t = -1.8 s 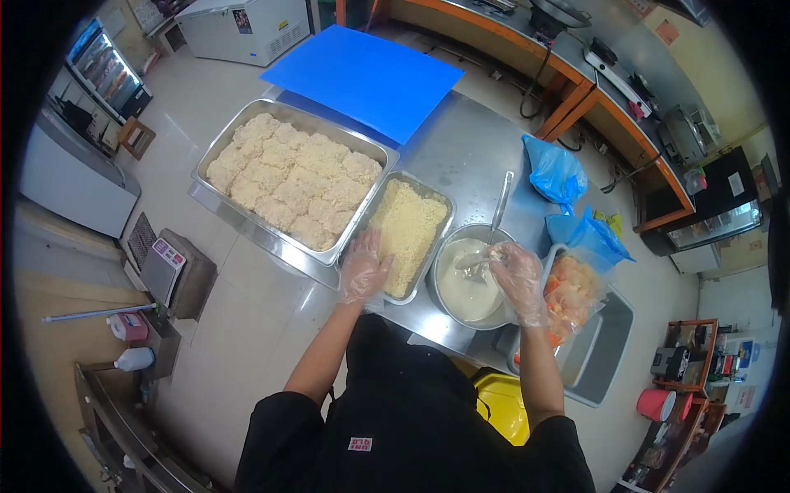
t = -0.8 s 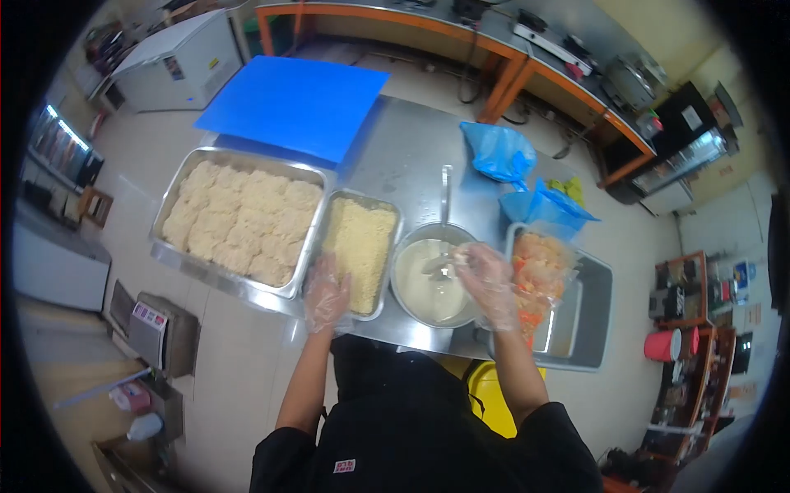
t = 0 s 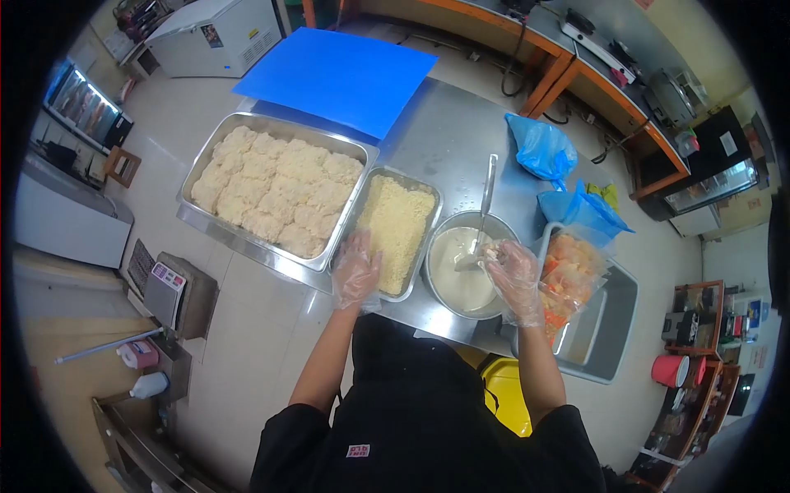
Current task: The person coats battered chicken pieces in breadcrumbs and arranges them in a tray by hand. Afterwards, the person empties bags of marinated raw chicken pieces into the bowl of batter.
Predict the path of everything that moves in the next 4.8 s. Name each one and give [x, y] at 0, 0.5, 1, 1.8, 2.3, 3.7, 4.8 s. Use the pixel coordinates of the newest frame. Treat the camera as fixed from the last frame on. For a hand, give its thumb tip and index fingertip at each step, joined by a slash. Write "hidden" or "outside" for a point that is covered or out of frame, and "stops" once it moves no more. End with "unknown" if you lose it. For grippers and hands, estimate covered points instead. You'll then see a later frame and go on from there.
right hand: [491, 262]/[493, 249] [494, 265]/[499, 253] [501, 262]/[507, 250] [491, 259]/[495, 245] [475, 238]/[481, 221] [469, 245]/[473, 237] [470, 251]/[473, 245]

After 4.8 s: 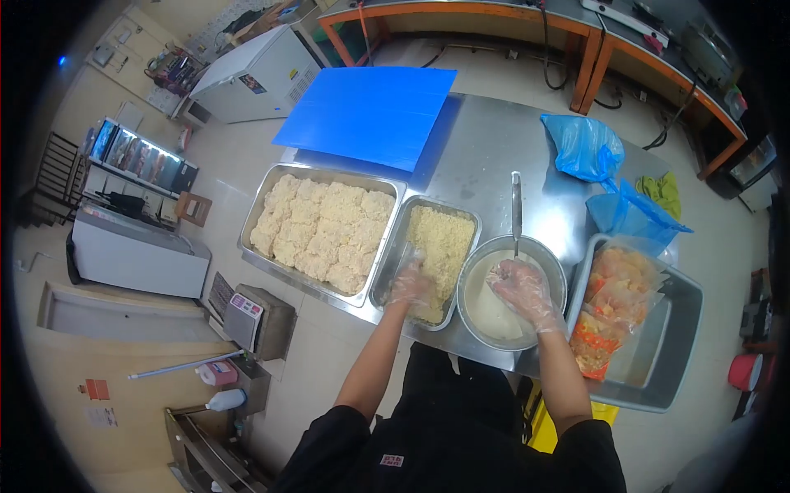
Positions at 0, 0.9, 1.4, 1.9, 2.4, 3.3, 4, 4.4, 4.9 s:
breaded chicken piece: hidden [436, 228] [442, 248] [425, 239] [442, 228] hidden hidden hidden [424, 242]
left hand: [431, 279]/[420, 261] [464, 245]/[443, 211] [448, 268]/[454, 241] [429, 250]/[432, 233] [447, 248]/[454, 233] [463, 263]/[466, 239] [453, 263]/[439, 230] [446, 244]/[432, 219] [433, 244]/[424, 240]

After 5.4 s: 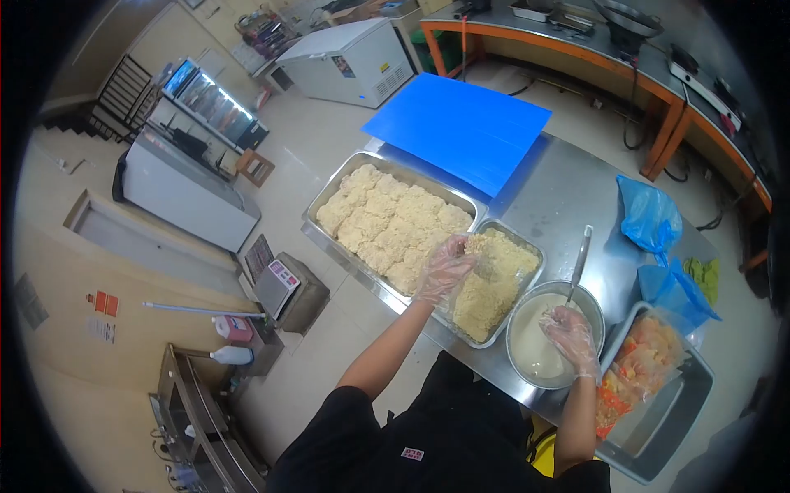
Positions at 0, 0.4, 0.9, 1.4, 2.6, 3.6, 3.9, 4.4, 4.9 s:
metal slotted spatula: [575, 279] [575, 279] [575, 279] [575, 279] [572, 294] [584, 294] [569, 305] [577, 272] [579, 266]
breaded chicken piece: [473, 246] [406, 229] [406, 276] stops
left hand: [476, 259]/[472, 242] [406, 235]/[401, 221] [412, 287]/[410, 279] [420, 287]/[418, 286] [591, 265]/[586, 268] [598, 268]/[602, 270] [590, 278]/[591, 288] [600, 242]/[601, 250] [594, 230]/[587, 221]
right hand: [546, 326]/[554, 314] [552, 326]/[557, 311] [544, 321]/[552, 310] [571, 337]/[580, 328] [583, 333]/[586, 334] [567, 365]/[573, 357] [569, 363]/[576, 356] [573, 363]/[577, 354] [632, 386]/[632, 375]

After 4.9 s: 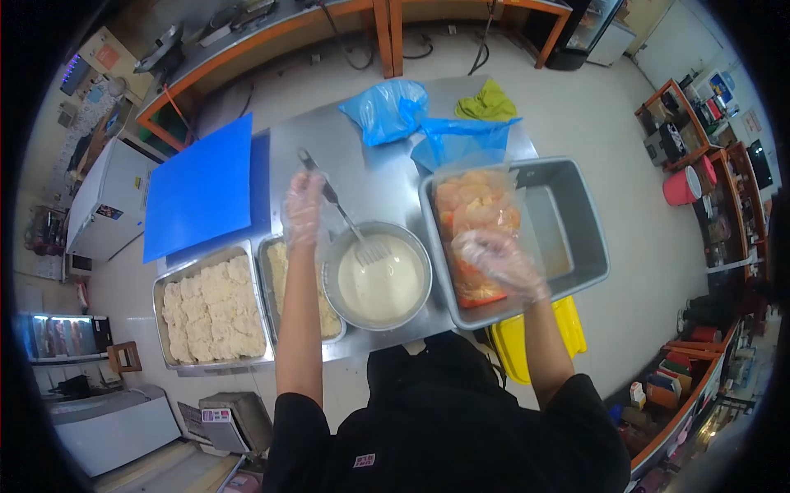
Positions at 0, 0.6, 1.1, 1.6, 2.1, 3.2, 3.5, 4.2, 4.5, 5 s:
metal slotted spatula: [342, 211] [346, 236] stops
clear plastic bag of marinated chicken: [479, 279] [490, 267] [492, 269] [493, 270] [498, 270] [486, 274] [486, 274] [486, 278] [485, 280] [480, 276]
left hand: [320, 178]/[314, 175] [472, 247]/[466, 240] [462, 257]/[458, 255] [462, 256]/[460, 252] [487, 265]/[482, 262] [484, 305]/[488, 297] [487, 293]/[484, 289] [474, 296]/[472, 292] [474, 301]/[476, 294] [320, 228]/[294, 225]
right hand: [466, 254]/[458, 245] [536, 226]/[532, 219] [548, 233]/[542, 226] [546, 230]/[540, 223] [548, 233]/[541, 227] [493, 260]/[492, 256] [480, 266]/[477, 253] [474, 288]/[463, 273] [477, 299]/[464, 287] [496, 275]/[482, 254]

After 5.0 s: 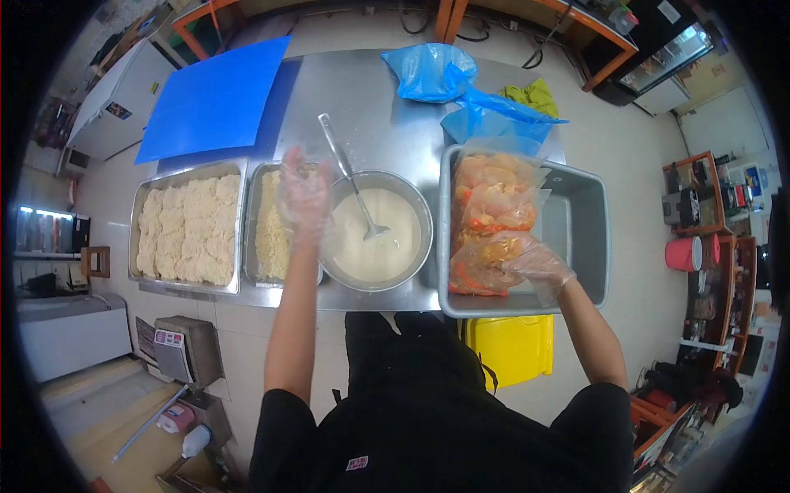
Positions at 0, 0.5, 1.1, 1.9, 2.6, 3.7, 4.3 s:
metal slotted spatula: [351, 180] [355, 188] [310, 189] [300, 190] [303, 204] [304, 202] [297, 194]
clear plastic bag of marinated chicken: [481, 264] [482, 243] [482, 243] [474, 250] [485, 268] [484, 271] hidden
raw marinated chicken piece: [500, 250] [547, 241] [379, 227] [387, 223] stops
raw marinated chicken piece: hidden hidden hidden hidden hidden [491, 259] [402, 235]
left hand: [328, 161]/[301, 152] [345, 134]/[342, 144] [288, 157]/[297, 163] [281, 162]/[290, 164] [276, 178]/[290, 181] [269, 171]/[279, 164] [272, 166]/[280, 167]
right hand: [500, 268]/[491, 242] [531, 249]/[525, 217] [378, 235]/[387, 223] [480, 219]/[480, 216] [475, 257]/[475, 254] [493, 273]/[484, 251] [392, 244]/[399, 233]

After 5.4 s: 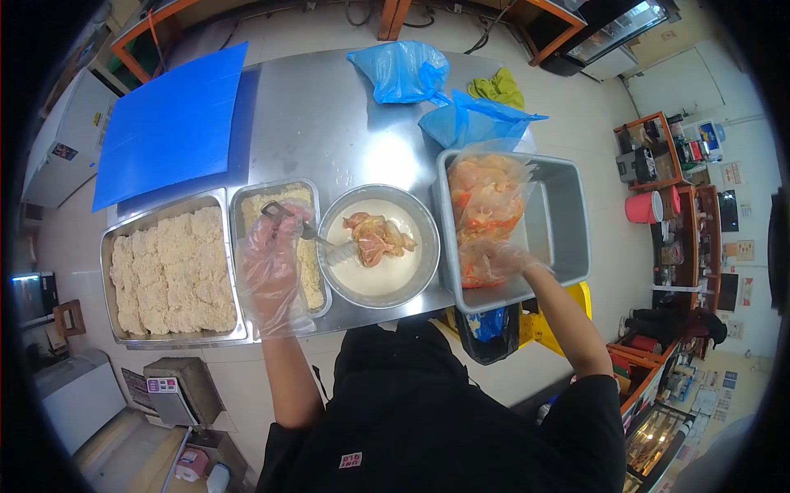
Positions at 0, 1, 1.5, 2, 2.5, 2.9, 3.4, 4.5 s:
raw marinated chicken piece: hidden [486, 255] [510, 259] [392, 254] [383, 277] stops
raw marinated chicken piece: hidden hidden hidden hidden hidden hidden [474, 275] [396, 260]
left hand: [292, 215]/[301, 214] [295, 229]/[298, 224] [292, 229]/[295, 223] [295, 224]/[300, 221] [297, 221]/[304, 218] [299, 226]/[306, 223] [301, 231]/[306, 226] [305, 224]/[309, 219]
right hand: [491, 268]/[473, 252] [495, 268]/[485, 251] [517, 262]/[518, 253] [398, 262]/[405, 247] [501, 242]/[498, 238] [480, 267]/[468, 259] [469, 268]/[461, 263] [415, 264]/[395, 250]

